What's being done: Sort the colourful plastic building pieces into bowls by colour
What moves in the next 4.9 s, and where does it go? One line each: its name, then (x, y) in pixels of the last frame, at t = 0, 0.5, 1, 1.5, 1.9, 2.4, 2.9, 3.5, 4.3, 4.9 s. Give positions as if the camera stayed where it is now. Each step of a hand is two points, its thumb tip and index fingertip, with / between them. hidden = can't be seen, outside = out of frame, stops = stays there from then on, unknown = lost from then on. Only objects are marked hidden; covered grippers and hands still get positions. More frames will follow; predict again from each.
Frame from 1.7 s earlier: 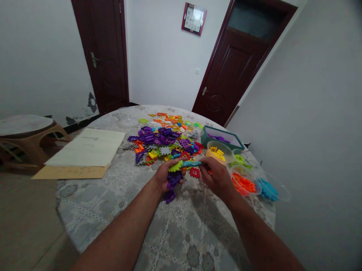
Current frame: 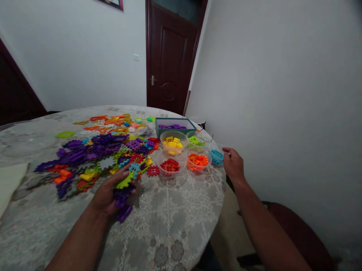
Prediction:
light blue gear piece: (135, 169) (137, 173) (187, 149) hidden hidden hidden hidden hidden hidden hidden
lime green gear piece: (125, 181) (130, 185) (127, 180) (125, 179) (126, 181) (126, 178) (193, 133) hidden hidden hidden
dark purple gear piece: (123, 194) (125, 199) (123, 194) (122, 193) (124, 196) (125, 193) (125, 191) (120, 191) (155, 145) hidden
left hand: (131, 175)/(132, 163) (133, 176)/(137, 165) (132, 174)/(138, 164) (129, 172)/(136, 164) (125, 168)/(137, 165) (128, 167)/(138, 167) (119, 166)/(134, 167) (112, 168)/(131, 169) (122, 166)/(131, 165) (117, 166)/(130, 163)
right hand: (226, 153)/(222, 149) (150, 182)/(139, 173) (192, 156)/(187, 151) (227, 153)/(222, 150) (172, 174)/(165, 171) (135, 178)/(128, 176) (194, 133)/(194, 131) (123, 204)/(116, 197) (159, 142)/(155, 140) (133, 182)/(126, 177)

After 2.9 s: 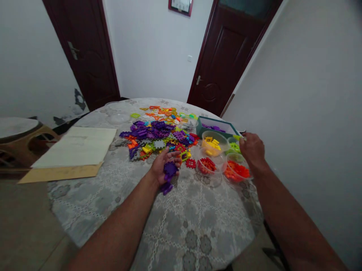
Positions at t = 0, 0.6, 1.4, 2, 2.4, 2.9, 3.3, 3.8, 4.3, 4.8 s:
dark purple gear piece: (170, 169) (167, 168) (201, 139) hidden hidden hidden hidden hidden hidden hidden
purple ridged block: hidden hidden (172, 165) (174, 162) (179, 159) (219, 127) hidden hidden hidden hidden
left hand: (170, 148)/(180, 152) (164, 148)/(177, 153) (173, 149)/(178, 150) (170, 147)/(178, 148) (169, 146)/(181, 148) (157, 144)/(164, 145) (163, 147)/(164, 143) (174, 188)/(169, 161) (175, 175)/(176, 154) (178, 169)/(176, 154)
right hand: (240, 138)/(240, 136) (169, 179)/(165, 171) (205, 137)/(201, 135) (179, 165)/(175, 158) (184, 158)/(178, 158) (215, 127)/(212, 121) (174, 158)/(183, 144) (174, 155)/(180, 147) (172, 164)/(170, 161) (180, 159)/(176, 154)

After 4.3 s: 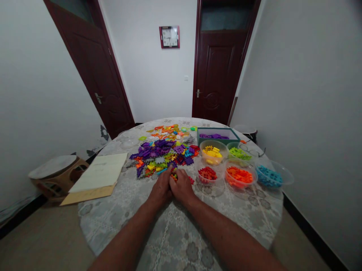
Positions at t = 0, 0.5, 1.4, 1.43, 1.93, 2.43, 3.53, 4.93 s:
purple ridged block: hidden hidden hidden hidden (156, 178) (159, 182) (164, 181) (163, 183)
orange gear piece: hidden (173, 177) (174, 168) (174, 168) (176, 166) (178, 164) (232, 167) hidden
lime green gear piece: hidden hidden hidden hidden hidden hidden (176, 170) (204, 159)
yellow ridged block: hidden hidden hidden hidden (160, 168) (167, 175) (170, 174) (171, 176)
left hand: (175, 188)/(174, 168) (178, 182)/(175, 168) (172, 173)/(169, 162) (172, 173)/(169, 162) (161, 167)/(158, 162) (167, 171)/(164, 166) (171, 171)/(168, 166) (171, 172)/(169, 166)
right hand: (172, 178)/(170, 175) (178, 172)/(175, 167) (179, 169)/(178, 162) (179, 169)/(178, 162) (179, 168)/(179, 166) (179, 167)/(179, 166) (236, 162)/(231, 160) (208, 159)/(205, 156)

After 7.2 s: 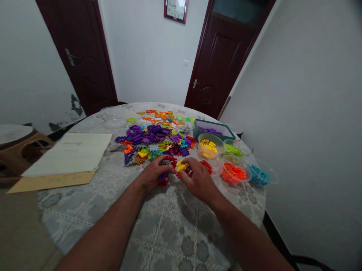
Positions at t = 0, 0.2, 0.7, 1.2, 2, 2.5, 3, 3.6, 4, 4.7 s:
purple ridged block: (163, 178) (163, 178) (163, 179) (162, 176) (163, 180) (160, 171) (153, 166) (156, 169) stops
purple ridged block: hidden hidden hidden hidden hidden (163, 170) (161, 164) (164, 167) (191, 144) hidden
yellow ridged block: (182, 167) (209, 144) hidden hidden hidden hidden hidden hidden hidden hidden
red gear piece: (170, 161) (171, 162) (174, 164) (208, 154) hidden hidden hidden hidden hidden hidden
grey gear piece: hidden hidden hidden (166, 162) (171, 171) (181, 156) (182, 131) hidden hidden hidden
left hand: (176, 167)/(173, 161) (175, 168)/(174, 160) (177, 173)/(179, 160) (173, 164)/(174, 158) (174, 162)/(179, 159) (165, 155)/(169, 158) (150, 150)/(158, 151) (157, 152)/(165, 153) stops
right hand: (184, 170)/(182, 163) (208, 148)/(207, 141) (184, 160)/(180, 156) (209, 155)/(206, 152) (176, 177)/(172, 168) (188, 158)/(183, 151) (187, 131)/(183, 127) (166, 173)/(160, 165) (194, 147)/(189, 142) (156, 176)/(152, 168)

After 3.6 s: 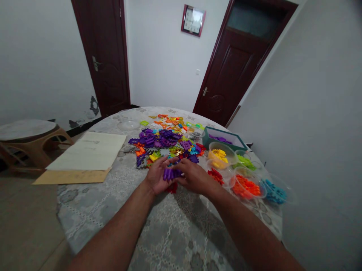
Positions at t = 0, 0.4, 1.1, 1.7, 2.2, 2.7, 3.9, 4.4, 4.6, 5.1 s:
purple ridged block: (168, 174) (167, 175) (168, 175) (223, 133) hidden hidden hidden hidden hidden hidden
purple ridged block: (176, 173) (203, 152) hidden hidden hidden hidden hidden hidden hidden hidden
red gear piece: (193, 183) (193, 183) (193, 183) (193, 183) (193, 183) hidden (189, 196) (193, 201) (194, 198) (208, 185)
red gear piece: (172, 188) (172, 188) (172, 188) (172, 188) (172, 188) (172, 188) (175, 187) (176, 185) (181, 187) (183, 186)
left hand: (170, 157)/(178, 159) (170, 158)/(176, 159) (169, 156)/(177, 158) (171, 157)/(175, 160) (141, 151)/(137, 147) (150, 158)/(144, 151) (170, 192)/(173, 183) (172, 190)/(175, 179) (177, 190)/(180, 184) (179, 190)/(181, 185)
right hand: (177, 180)/(172, 170) (206, 155)/(201, 150) (168, 182)/(163, 172) (221, 135)/(220, 131) (166, 195)/(166, 178) (174, 186)/(178, 178) (191, 196)/(185, 193) (192, 199)/(189, 195) (191, 201)/(190, 194) (200, 192)/(199, 177)

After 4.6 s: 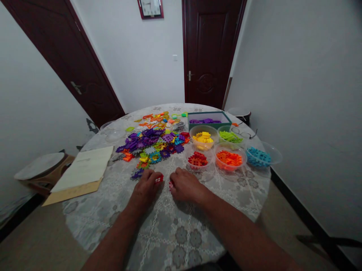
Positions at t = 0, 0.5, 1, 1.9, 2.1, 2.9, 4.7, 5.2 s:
red gear piece: (171, 185) (173, 172) (192, 156) hidden hidden hidden hidden hidden
red gear piece: (159, 178) (160, 178) (157, 175) (192, 150) hidden hidden hidden hidden
left hand: (159, 181)/(161, 176) (160, 182)/(163, 176) (156, 180)/(157, 170) (140, 175)/(132, 167) (148, 177)/(137, 166) (151, 163)/(142, 156) unknown
right hand: (172, 188)/(172, 182) (171, 179)/(169, 166) (189, 153)/(189, 148) (195, 150)/(194, 144) (199, 150)/(196, 145) (164, 179)/(159, 169) (158, 157)/(155, 152) (151, 158)/(151, 156)

